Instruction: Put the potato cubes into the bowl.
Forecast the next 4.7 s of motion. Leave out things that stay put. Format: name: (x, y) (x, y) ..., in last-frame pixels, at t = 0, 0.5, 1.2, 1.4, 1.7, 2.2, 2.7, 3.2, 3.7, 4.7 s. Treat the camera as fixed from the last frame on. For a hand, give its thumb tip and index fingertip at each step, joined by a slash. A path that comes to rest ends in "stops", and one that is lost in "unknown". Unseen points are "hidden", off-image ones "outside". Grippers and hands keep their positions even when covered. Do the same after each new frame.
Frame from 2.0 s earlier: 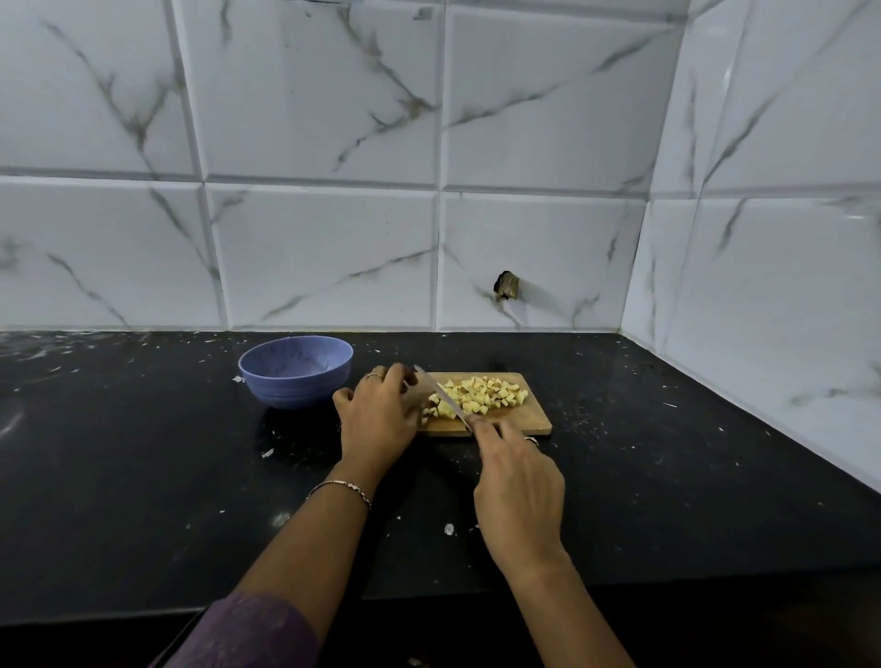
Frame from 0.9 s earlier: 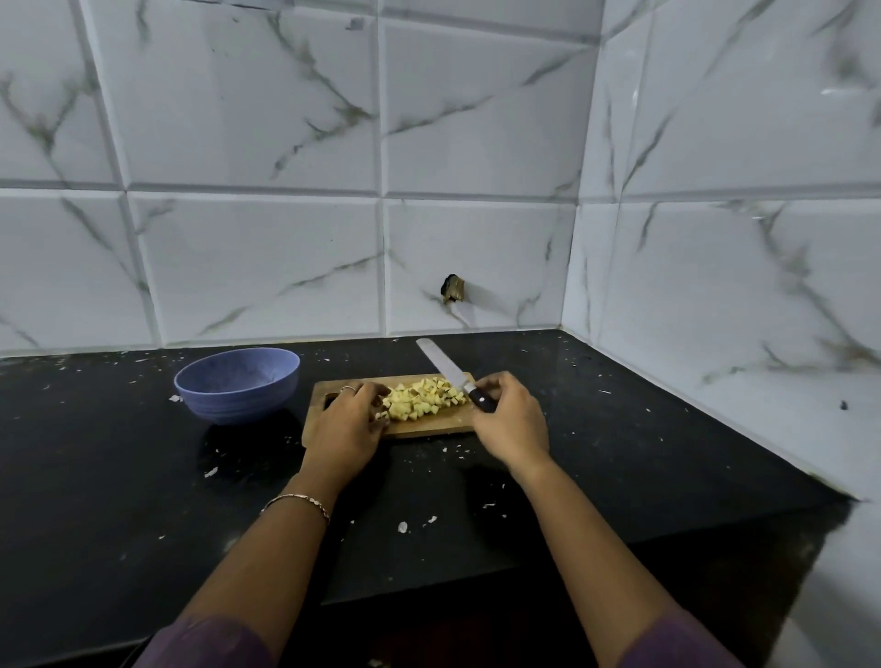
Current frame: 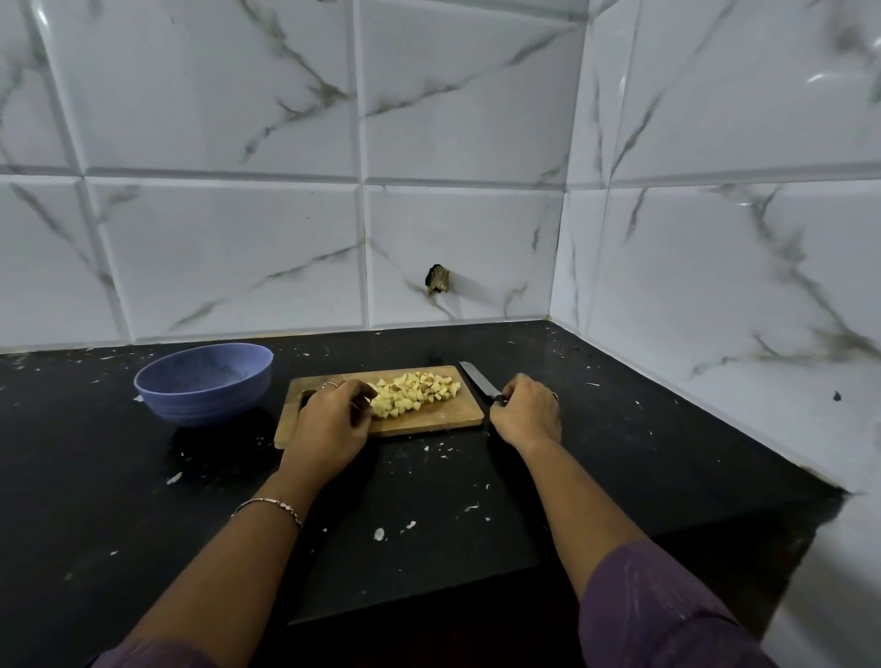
bunch of yellow potato cubes: (412, 393) (412, 393) (400, 394) (398, 394) (402, 389) (398, 395) (390, 395) (389, 396) (398, 395) (387, 399)
left hand: (368, 406)/(374, 392) (375, 405)/(375, 388) (404, 407)/(382, 369) (408, 408)/(377, 368) (411, 402)/(393, 359) (357, 387)/(359, 365) (375, 416)/(364, 395) (379, 385)/(361, 378) (380, 376)/(382, 364) (372, 368)/(383, 366)
right hand: (497, 400)/(506, 390) (476, 369)/(471, 359) (419, 369)/(425, 362) (419, 366)/(419, 367) (414, 362)/(409, 364) (425, 361)/(412, 357) (406, 357)/(405, 369) (403, 358)/(400, 361) (408, 357)/(395, 362) (391, 384)/(394, 370)

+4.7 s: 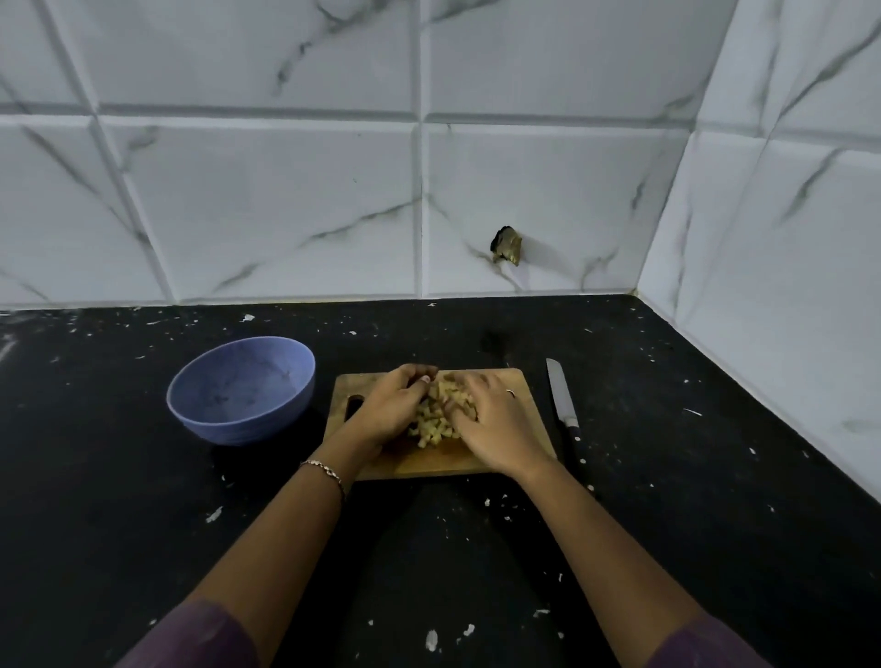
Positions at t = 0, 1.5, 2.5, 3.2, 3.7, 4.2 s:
bunch of yellow potato cubes: (439, 412) (460, 371) (254, 355) (286, 393) stops
left hand: (424, 377)/(436, 370) (414, 318)/(433, 315) (224, 332)/(246, 336) (241, 333)/(264, 331) (236, 328)/(257, 325) (287, 337)/(234, 330)
right hand: (445, 399)/(449, 375) (460, 325)/(447, 330) (237, 331)/(213, 344) (257, 360)/(262, 356) (286, 293)/(247, 356) (293, 278)/(237, 340)

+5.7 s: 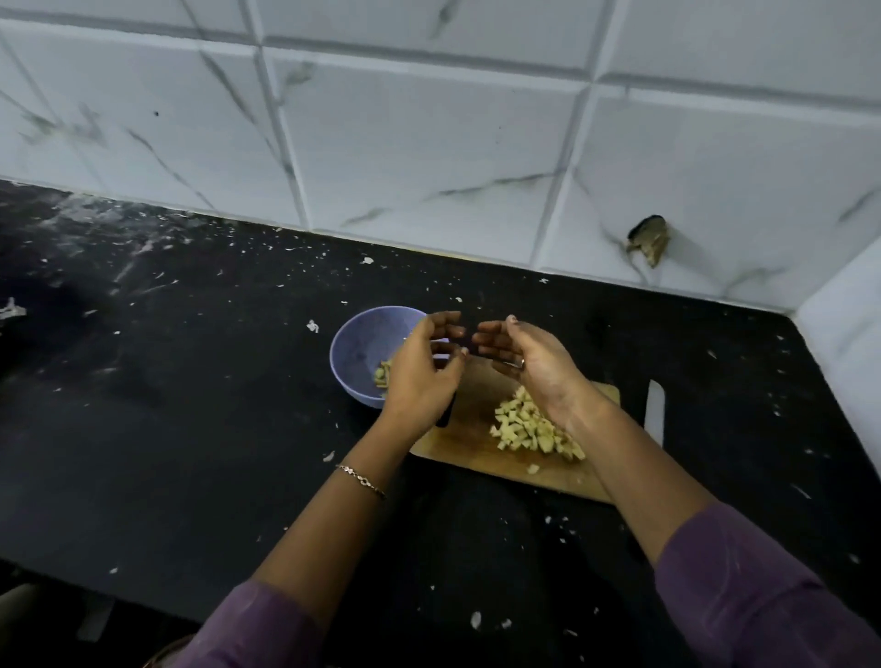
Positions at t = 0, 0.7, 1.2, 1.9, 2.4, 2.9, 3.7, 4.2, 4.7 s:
bunch of yellow potato cubes: (531, 426) (535, 423) (521, 422) (509, 427) (541, 422) (470, 355) (400, 377) stops
left hand: (457, 350)/(458, 314) (496, 427)/(499, 389) (497, 394)/(509, 371) (504, 376)/(499, 352) (517, 360)/(526, 342) (457, 288)/(476, 286) (371, 301)/(386, 302) (398, 340)/(366, 290) (407, 321)/(401, 306)
right hand: (507, 321)/(480, 331) (521, 463)/(557, 389) (509, 427)/(516, 392) (521, 399)/(523, 411) (558, 357)/(536, 373) (454, 300)/(436, 299) (431, 278)/(376, 319) (440, 265)/(369, 317) (476, 271)/(412, 305)

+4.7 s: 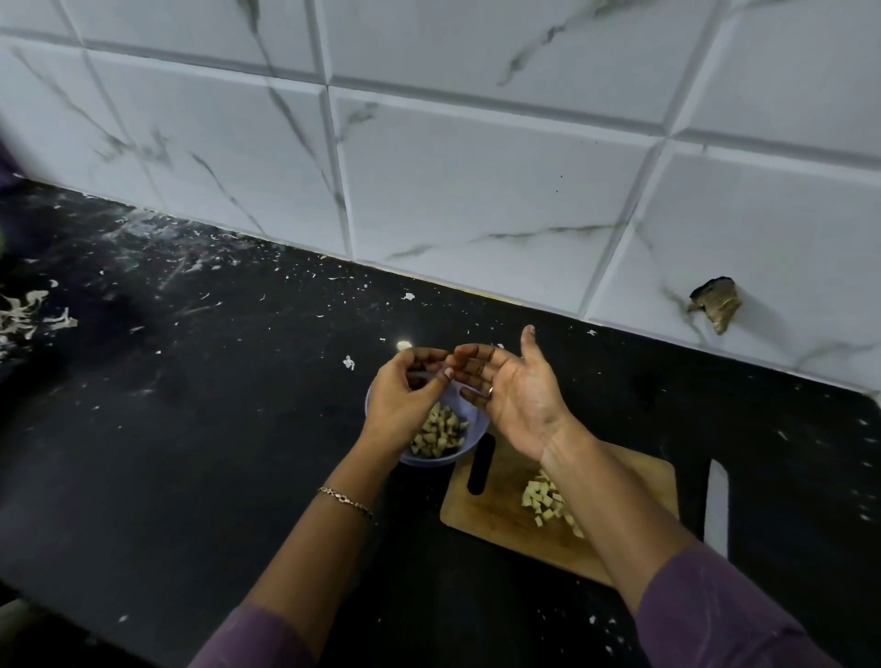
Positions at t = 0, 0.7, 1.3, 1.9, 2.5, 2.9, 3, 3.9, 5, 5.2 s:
bunch of yellow potato cubes: (436, 431) (436, 431) (569, 498) (543, 491) (545, 496) (541, 484) (540, 482) (558, 402) (433, 427) (433, 427)
left hand: (448, 374)/(443, 356) (482, 402)/(490, 394) (536, 498)/(542, 457) (515, 478)/(534, 436) (521, 476)/(536, 448) (528, 470)/(536, 442) (530, 474)/(537, 446) (575, 388)/(573, 357) (400, 345)/(415, 339) (402, 351)/(412, 343)
right hand: (528, 327)/(455, 358) (664, 409)/(601, 414) (595, 506)/(636, 469) (533, 506)/(546, 457) (536, 504)/(545, 471) (546, 477)/(548, 475) (547, 470)/(548, 477) (551, 380)/(537, 381) (418, 374)/(420, 365) (426, 384)/(428, 362)

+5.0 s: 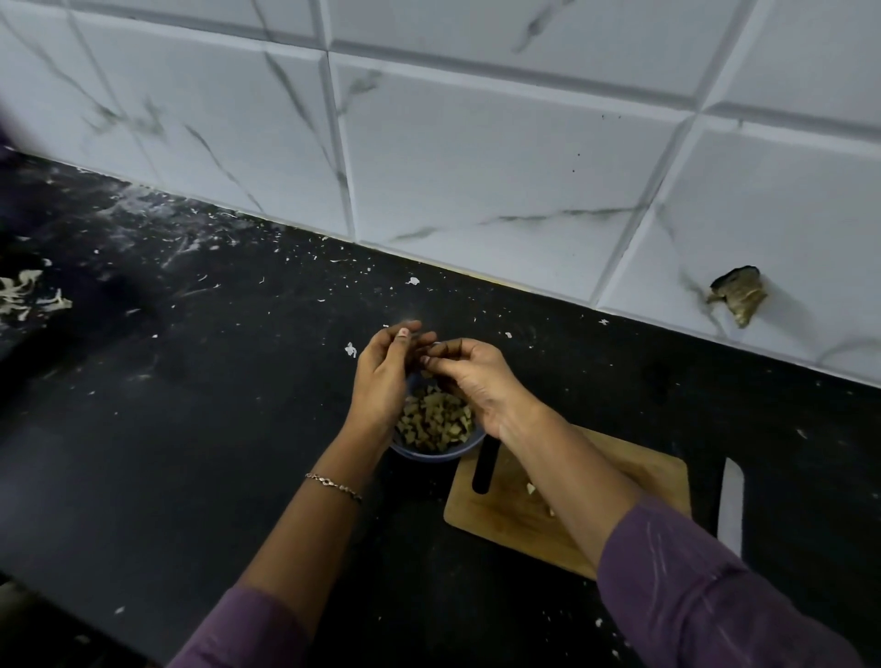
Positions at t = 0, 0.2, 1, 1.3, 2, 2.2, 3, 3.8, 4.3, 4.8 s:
bunch of yellow potato cubes: (435, 419) (435, 419) (435, 419) (435, 419) (435, 419) (435, 419) (576, 494) (557, 489) (568, 488) (561, 488)
left hand: (403, 335)/(419, 328) (405, 341)/(416, 332) (430, 380)/(406, 327) (443, 368)/(438, 334) (533, 477)/(531, 444) (528, 483)/(533, 461) (521, 459)/(537, 436) (519, 482)/(532, 444) (519, 472)/(529, 443) (519, 470)/(530, 442)
right hand: (422, 365)/(424, 355) (430, 376)/(432, 352) (491, 293)/(405, 330) (503, 294)/(428, 330) (599, 489)/(601, 454) (610, 547)/(620, 476) (564, 503)/(581, 450) (547, 490)/(547, 455) (554, 486)/(554, 464) (549, 481)/(547, 468)

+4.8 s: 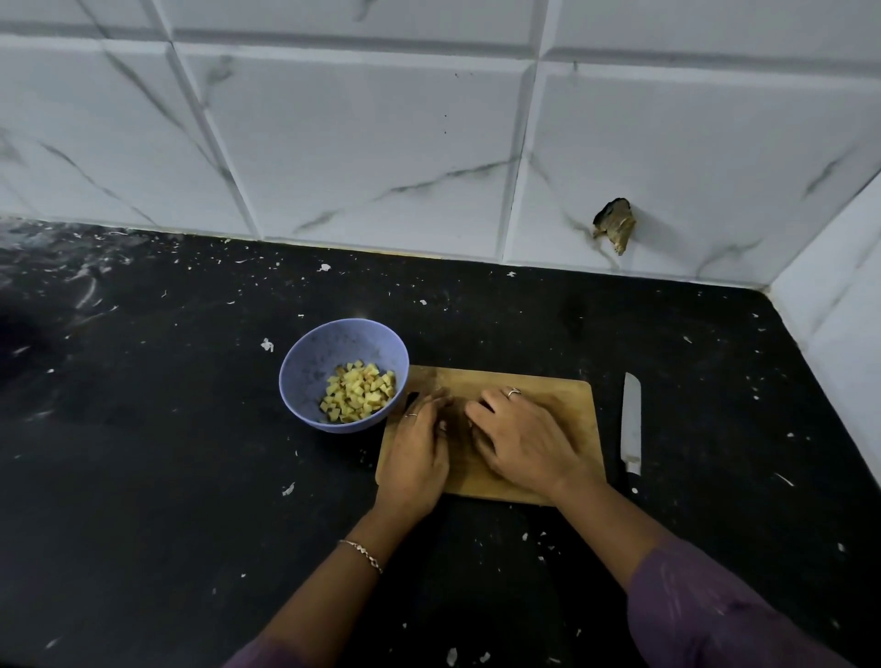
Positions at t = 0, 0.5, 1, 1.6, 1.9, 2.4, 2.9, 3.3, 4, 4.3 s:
bunch of yellow potato cubes: (478, 428) (467, 414) (493, 372) (360, 344) (345, 370) (347, 392) stops
left hand: (440, 421)/(448, 395) (442, 421)/(449, 399) (454, 382)/(451, 350) (301, 328)/(295, 307) (311, 349)/(304, 323) (303, 340)/(308, 326) (303, 343)/(302, 323) (305, 344)/(301, 322) (304, 345)/(301, 323) (325, 342)/(321, 320)
right hand: (469, 425)/(467, 415) (460, 401)/(465, 410) (478, 341)/(478, 357) (351, 308)/(336, 325) (348, 294)/(322, 332) (331, 311)/(321, 328) (344, 302)/(331, 321) (335, 321)/(322, 320) (342, 293)/(321, 328) (390, 281)/(343, 319)

